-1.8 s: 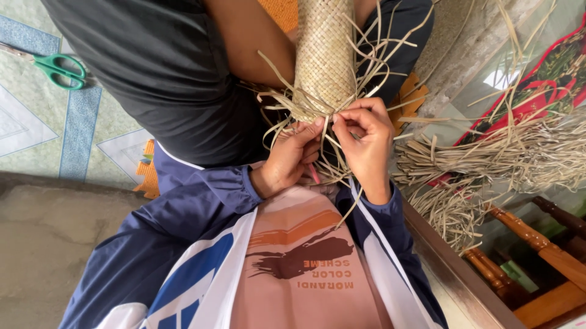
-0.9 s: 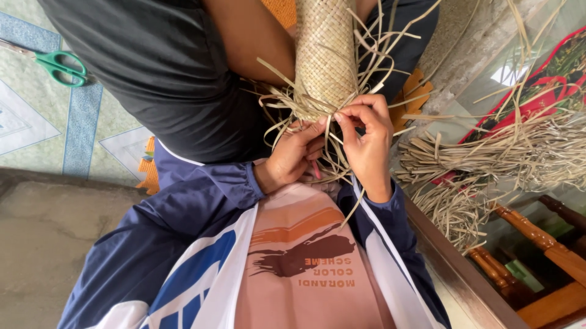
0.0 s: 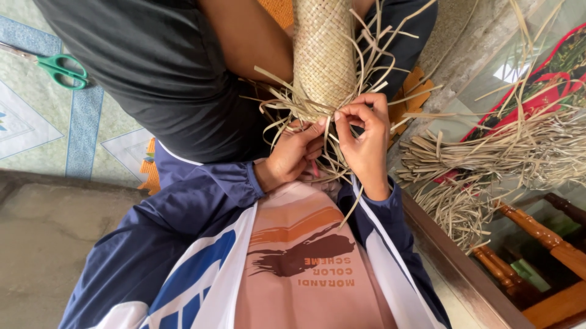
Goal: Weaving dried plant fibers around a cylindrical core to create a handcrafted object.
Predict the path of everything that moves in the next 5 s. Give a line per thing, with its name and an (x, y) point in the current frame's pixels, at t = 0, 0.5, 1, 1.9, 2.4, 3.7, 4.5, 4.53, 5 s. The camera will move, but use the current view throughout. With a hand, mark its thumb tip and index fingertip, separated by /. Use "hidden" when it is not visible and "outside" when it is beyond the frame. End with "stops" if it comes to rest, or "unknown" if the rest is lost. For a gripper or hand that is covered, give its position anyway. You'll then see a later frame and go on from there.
woven straw cylinder: (323, 55) (325, 55) (325, 53) (375, 4) outside (342, 24) (369, 160) (365, 160) (321, 102)
pink-handled weaving tool: (315, 167) (316, 167) (318, 168) hidden hidden hidden hidden hidden (352, 18)
left hand: (327, 119)/(318, 132) (324, 119)/(319, 131) (325, 117)/(325, 125) (341, 120)/(342, 110) (365, 96)/(369, 91) (355, 111)/(361, 113) (487, 145)/(496, 110) (475, 133)/(478, 107) (349, 50)/(355, 40)
right hand: (338, 112)/(340, 115) (336, 114)/(341, 105) (333, 114)/(344, 114) (353, 95)/(361, 98) (357, 97)/(388, 109) (374, 97)/(392, 97) (458, 97)/(485, 79) (457, 90)/(478, 74) (385, 49)/(392, 26)

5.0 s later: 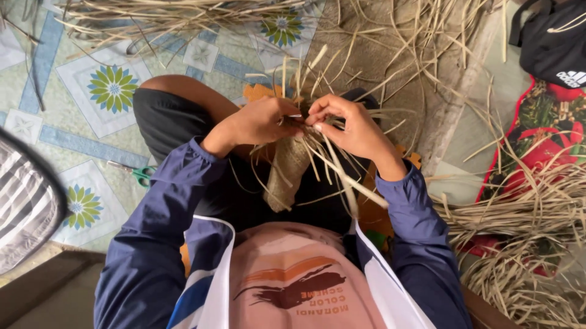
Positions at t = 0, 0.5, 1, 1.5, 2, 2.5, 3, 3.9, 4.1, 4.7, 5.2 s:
woven straw cylinder: (289, 164) (286, 165) (287, 165) (297, 122) (323, 67) (314, 70) (311, 100) (284, 168) (285, 170) (287, 164) (286, 171)
pink-handled weaving tool: (293, 116) (282, 116) (263, 124) hidden hidden hidden hidden hidden hidden (227, 175) (229, 173)
left hand: (297, 131)/(301, 126) (290, 127)/(284, 133) (294, 122)/(291, 122) (272, 67)/(269, 68) (276, 48)/(258, 4) (312, 101)/(292, 63) (274, 71)/(277, 82) (262, 136)/(265, 141) (259, 141)/(258, 149) (288, 159)/(286, 157) (277, 144)/(284, 143)
right hand: (317, 125)/(312, 112) (305, 130)/(302, 121) (301, 127)/(299, 111) (353, 118)/(362, 95) (296, 102)/(331, 66) (294, 108)/(318, 59) (290, 135)/(315, 96) (306, 137)/(302, 127) (309, 139)/(302, 130) (295, 136)/(301, 131) (297, 136)/(301, 128)

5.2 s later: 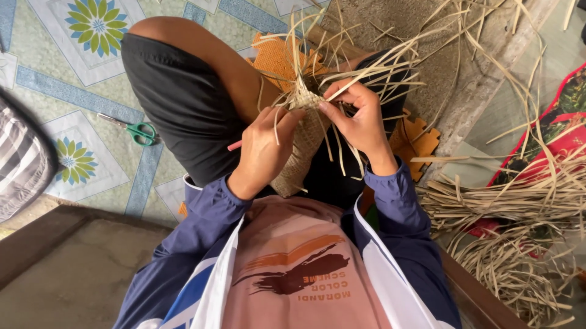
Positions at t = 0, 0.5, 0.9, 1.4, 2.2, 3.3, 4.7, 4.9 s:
pink-handled weaving tool: (240, 143) (250, 142) (239, 141) (240, 140) (251, 131) (272, 127) hidden (333, 84)
left hand: (296, 114)/(304, 114) (296, 114)/(303, 114) (292, 116)/(299, 118) (290, 116)/(298, 118) (301, 116)/(305, 111) (318, 112)/(329, 110) (327, 99)/(330, 97) (326, 102)/(329, 99)
right hand: (318, 105)/(324, 96) (319, 105)/(327, 95) (314, 107)/(324, 94) (317, 107)/(327, 97) (350, 77)/(341, 76) (350, 106)/(349, 114) (338, 105)/(338, 102) (332, 107)/(331, 105)

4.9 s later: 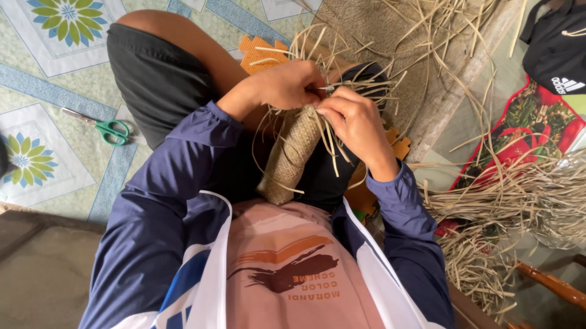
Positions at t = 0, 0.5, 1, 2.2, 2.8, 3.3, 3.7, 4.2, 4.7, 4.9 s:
woven straw cylinder: (292, 154) (290, 151) (293, 145) (307, 142) (302, 137) (300, 138) (301, 136) (300, 139) (292, 156) (290, 154)
pink-handled weaving tool: (320, 89) (317, 80) (318, 88) (309, 89) (306, 85) (300, 84) (301, 85) (305, 98) (309, 114) (302, 98)
left hand: (314, 105)/(316, 103) (318, 102)/(328, 92) (319, 111)/(331, 99) (318, 123)/(330, 113) (311, 112)/(318, 98) (306, 111)/(316, 104) (302, 107)/(316, 97) (307, 117)/(316, 95) (309, 132)/(315, 117) (305, 122)/(309, 114)
right hand: (322, 110)/(321, 108) (312, 115)/(325, 108) (290, 143)/(290, 145) (266, 173)/(262, 172) (264, 161)/(266, 166) (252, 172)/(259, 176) (249, 177)/(254, 179) (239, 173)/(238, 171) (337, 119)/(328, 118) (333, 121)/(328, 119)

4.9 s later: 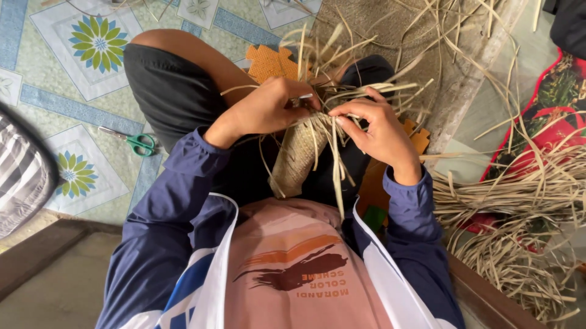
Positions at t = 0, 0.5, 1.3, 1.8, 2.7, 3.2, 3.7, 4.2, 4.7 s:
woven straw cylinder: (299, 154) (295, 154) (297, 155) (301, 144) (299, 139) stops
green-handled scissors: (131, 140) (131, 140) (131, 140) (131, 140) (142, 145) (127, 152) (169, 151) (212, 160) (217, 162)
pink-handled weaving tool: (303, 97) (307, 100) hidden hidden hidden (156, 182) hidden hidden hidden
left hand: (308, 120)/(311, 112) (321, 117)/(315, 113) (328, 126)/(323, 117) (262, 136)/(258, 133) (154, 146)/(145, 156) (137, 150)/(130, 152) (187, 163)/(178, 143) (210, 181)/(209, 150) (207, 180)/(212, 155)
right hand: (339, 117)/(334, 116) (328, 125)/(324, 99) (325, 110)/(328, 95) (329, 103)/(330, 104) (335, 114)/(349, 108) (277, 144)/(277, 138) (248, 153)/(242, 149) (266, 117)/(264, 105) (258, 125)/(256, 109)

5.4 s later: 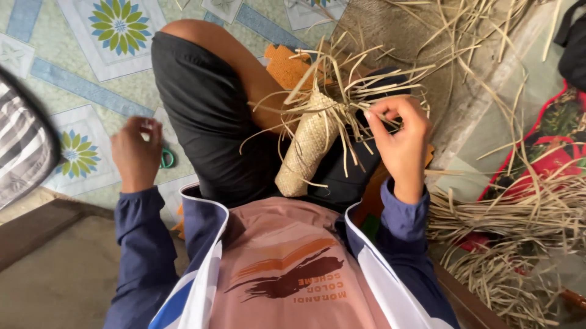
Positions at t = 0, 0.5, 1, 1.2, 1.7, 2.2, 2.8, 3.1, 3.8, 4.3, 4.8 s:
woven straw cylinder: (311, 143) (309, 155) (320, 151) (318, 151) (328, 150) (325, 151) (317, 147) (317, 148) (320, 153) (314, 158) (313, 153)
pink-handled weaving tool: hidden (295, 158) (252, 146) (224, 149) hidden hidden (274, 137) (270, 131) (266, 137) hidden hidden
left hand: (160, 130)/(155, 129) (323, 96)/(334, 133) (315, 140)/(305, 146) (289, 141)/(277, 148) (345, 120)/(342, 118) (335, 125)/(344, 120) (323, 128)/(332, 117) (319, 118)/(333, 113) (327, 130)/(330, 116) (320, 128)/(330, 123) (316, 122)/(320, 120)
right hand: (357, 116)/(364, 113) (346, 112)/(343, 111) (347, 112)/(348, 107) (351, 111)/(346, 112) (345, 121)/(346, 115) (352, 128)/(348, 117) (343, 120)/(340, 110) (343, 119)/(339, 111) (341, 121)/(339, 114) (341, 123)/(340, 116) (339, 131)/(338, 113)

